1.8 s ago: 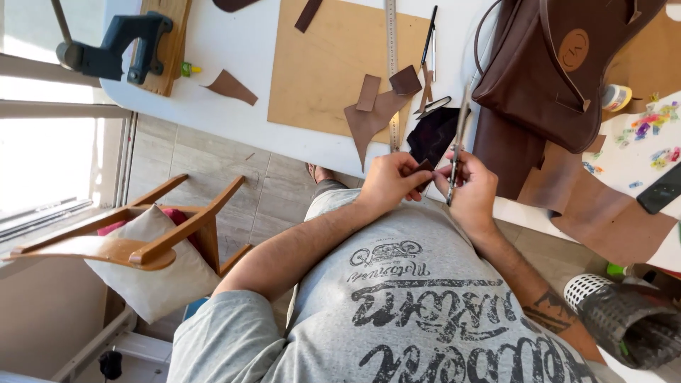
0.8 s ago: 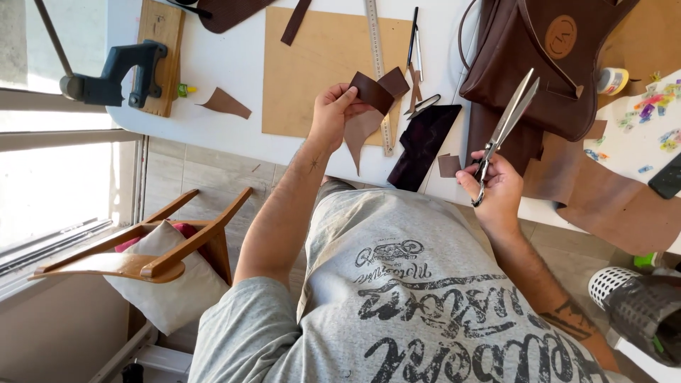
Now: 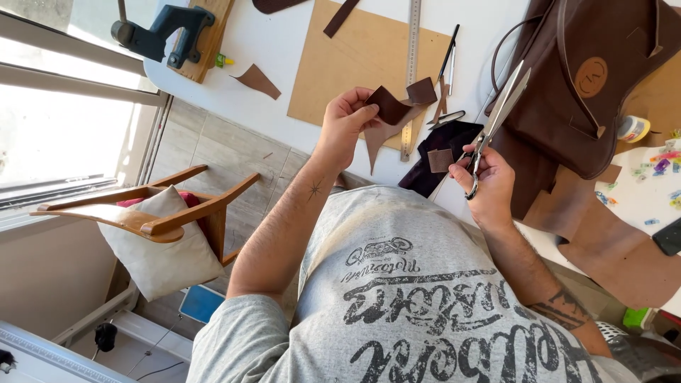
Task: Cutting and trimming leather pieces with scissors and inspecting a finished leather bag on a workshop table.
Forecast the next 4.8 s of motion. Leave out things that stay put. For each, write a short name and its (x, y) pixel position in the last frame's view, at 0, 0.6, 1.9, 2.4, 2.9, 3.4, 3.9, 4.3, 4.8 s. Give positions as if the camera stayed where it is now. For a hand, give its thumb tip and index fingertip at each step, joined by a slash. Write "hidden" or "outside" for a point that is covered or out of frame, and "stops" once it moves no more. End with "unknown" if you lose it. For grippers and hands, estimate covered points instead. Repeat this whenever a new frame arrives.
large silver scissors: (486, 134) (499, 138) (487, 111) (495, 112) (469, 121) (472, 131) (483, 131) (491, 131) (498, 118)
small brown leather rectangle: (441, 161) (448, 163) (430, 155) (421, 159) (413, 148) (408, 123) (417, 128) (420, 132) (432, 153)
small brown leather rectangle: (389, 105) (416, 106) (436, 152) (423, 159) (403, 136) (404, 106) (413, 111) (421, 117) (441, 145)
left hand: (376, 107)/(382, 99) (396, 127)/(394, 116) (413, 178)/(429, 156) (414, 166)/(417, 162) (412, 148)/(410, 118) (412, 119)/(429, 120) (425, 129)/(441, 130) (429, 131)/(434, 145) (430, 170)/(435, 185)
right hand: (450, 166)/(464, 148) (458, 172)/(474, 151) (452, 153)/(470, 129) (452, 150)/(470, 126) (428, 168)/(443, 142) (426, 166)/(444, 143) (434, 159)/(452, 140) (445, 157)/(462, 138) (449, 151)/(471, 128)

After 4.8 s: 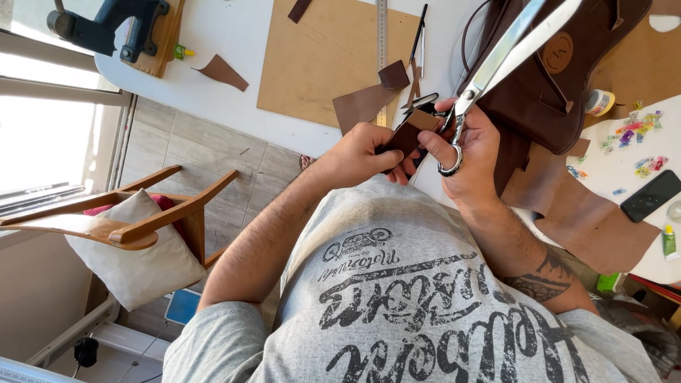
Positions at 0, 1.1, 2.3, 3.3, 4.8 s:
large silver scissors: (467, 98) (417, 138) (415, 146) (429, 110) (422, 116)
small brown leather rectangle: (403, 137) (391, 123) (389, 128) (334, 109) (394, 128)
small brown leather rectangle: (411, 129) (395, 121) (391, 127) (334, 109) (359, 141)
left hand: (403, 156)/(409, 170) (389, 122)/(381, 148) (387, 129)/(383, 152) (334, 98)/(349, 109) (358, 130)/(360, 128)
right hand: (421, 134)/(442, 110) (413, 179)/(417, 166) (420, 187)/(421, 179) (421, 152)/(440, 127) (403, 124)/(405, 127)

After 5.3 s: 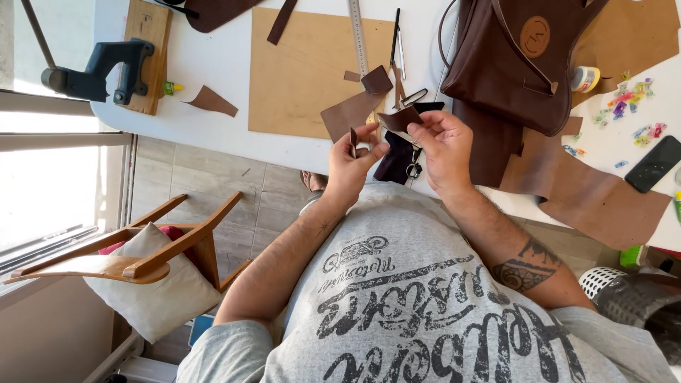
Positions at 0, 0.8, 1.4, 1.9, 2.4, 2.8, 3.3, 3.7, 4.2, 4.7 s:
large silver scissors: (414, 160) (414, 160) (414, 160) (414, 160) (414, 160) (415, 143) (415, 142) (417, 136) (408, 153) (396, 141)
small brown leather rectangle: (400, 119) (381, 138) (379, 136) (381, 133) (380, 133) (360, 126) (357, 127) (352, 126) (360, 117) (367, 121)
small brown leather rectangle: (353, 141) (350, 141) (345, 137) (347, 137) (346, 135) (323, 129) (321, 131) (318, 130) (317, 125) (329, 125)
left hand: (387, 145)/(375, 126) (388, 144)/(377, 131) (383, 143)/(372, 132) (385, 140)/(372, 133) (382, 137)/(371, 132) (361, 129)/(350, 126) (356, 130)/(348, 127) (350, 130)/(345, 127) (355, 123)/(350, 120) (360, 126)/(358, 117)
right hand: (409, 124)/(420, 114) (391, 140)/(395, 133) (386, 144)/(391, 136) (390, 142)/(393, 136) (391, 139)/(391, 137) (429, 159)/(437, 145) (412, 172)/(427, 144) (421, 170)/(432, 152) (400, 210)/(395, 166) (387, 179)/(391, 164)

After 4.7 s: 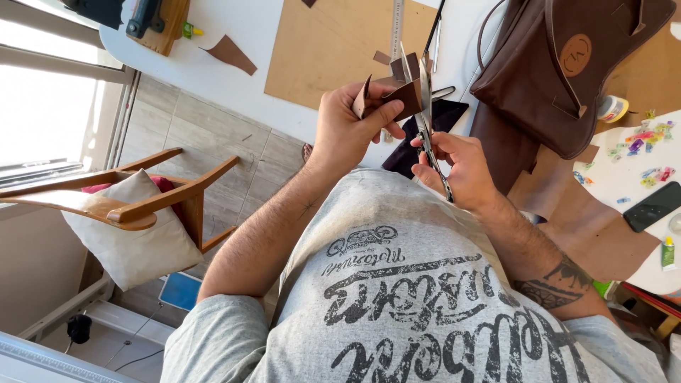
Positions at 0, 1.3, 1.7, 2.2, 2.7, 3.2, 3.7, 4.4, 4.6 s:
large silver scissors: (426, 130) (431, 133) (433, 135) (435, 131) (484, 107) (493, 102) (472, 117) (445, 120) (453, 101)
small brown leather rectangle: (404, 101) (412, 112) (414, 113) (418, 118) (418, 115) (434, 118) (430, 161) (408, 170) (415, 153)
small brown leather rectangle: (363, 98) (372, 103) (373, 103) (379, 106) (378, 105) (377, 115) (364, 118) (405, 143) (415, 151)
left hand: (396, 106)/(395, 96) (404, 115)/(403, 106) (405, 117)/(404, 106) (407, 120)/(407, 110) (406, 122)/(410, 110) (418, 130)/(406, 116) (364, 110)/(396, 95) (412, 145)/(417, 133) (413, 155)/(424, 145)
right hand: (409, 167)/(415, 152) (418, 167)/(423, 160) (423, 167)/(427, 163) (422, 164)/(427, 159) (439, 138)/(451, 113) (436, 127)/(462, 95) (435, 166)/(438, 129) (419, 168)/(421, 141) (439, 145)/(440, 122)

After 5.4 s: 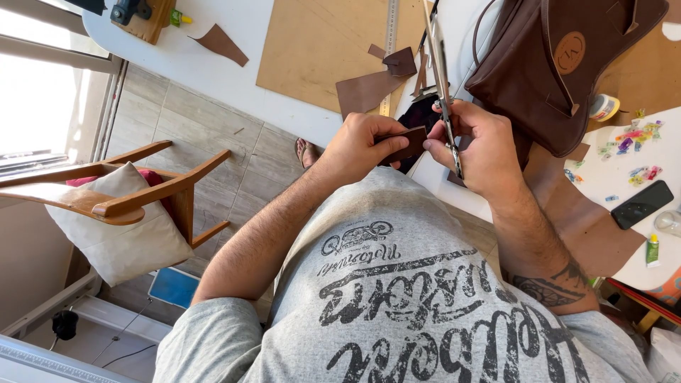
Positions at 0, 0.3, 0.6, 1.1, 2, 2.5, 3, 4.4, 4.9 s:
large silver scissors: (445, 98) (449, 94) (457, 90) (469, 85) (493, 81) (497, 93) (497, 95) (464, 90) (469, 90)
small brown leather rectangle: (408, 144) (401, 144) (407, 138) (417, 137) (425, 114) (434, 95) (425, 102) (403, 135) (405, 122)
small brown leather rectangle: (408, 144) (401, 144) (407, 138) (417, 137) (425, 114) (434, 95) (425, 102) (412, 132) (413, 119)
left hand: (404, 142)/(410, 143) (404, 121)/(416, 134) (420, 160)/(416, 113) (417, 153)/(421, 112) (420, 139)/(403, 70) (426, 98)/(446, 57) (414, 100)/(426, 62) (400, 133)/(393, 154) (398, 125)/(391, 145)
right hand: (430, 141)/(431, 112) (427, 141)/(432, 110) (425, 138)/(435, 110) (439, 130)/(442, 105) (450, 115)/(457, 92) (442, 123)/(464, 130) (440, 124)/(461, 100) (425, 133)/(438, 101) (430, 129)/(441, 99)

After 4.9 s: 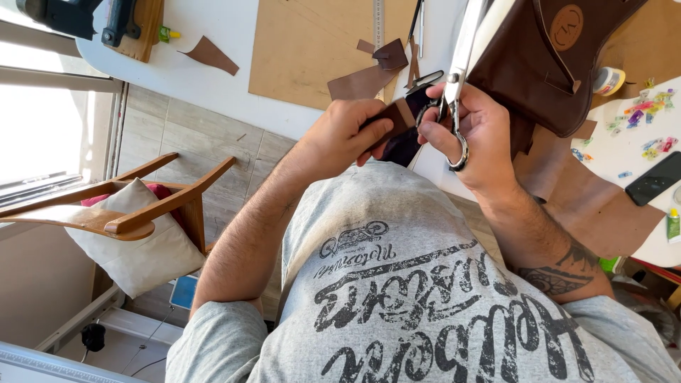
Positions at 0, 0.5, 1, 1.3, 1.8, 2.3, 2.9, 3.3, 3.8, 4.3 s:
large silver scissors: (454, 81) (410, 129) (409, 128) (412, 132) (412, 133) (414, 134) (410, 130) (444, 102) (424, 124) (419, 125)
small brown leather rectangle: (392, 120) (377, 112) (375, 114) (375, 116) (375, 121) (376, 125) (377, 129) (336, 112) (338, 106) (360, 128)
small brown leather rectangle: (399, 116) (377, 112) (375, 114) (375, 116) (375, 121) (376, 125) (377, 129) (336, 112) (338, 106) (360, 128)
left hand: (385, 124)/(380, 144) (378, 115)/(377, 138) (377, 118)/(377, 139) (378, 120)/(376, 141) (378, 124)/(374, 148) (380, 127)/(373, 151) (377, 129)/(368, 152) (343, 109)/(339, 134) (331, 110)/(342, 93) (354, 129)/(366, 117)
right hand: (418, 125)/(428, 93) (402, 176)/(410, 169) (404, 171)/(412, 162) (413, 171)/(415, 162) (418, 174)/(418, 168) (416, 171)/(417, 165) (413, 167)/(413, 162) (430, 137)/(452, 119) (421, 155)/(436, 130) (403, 146)/(410, 130)

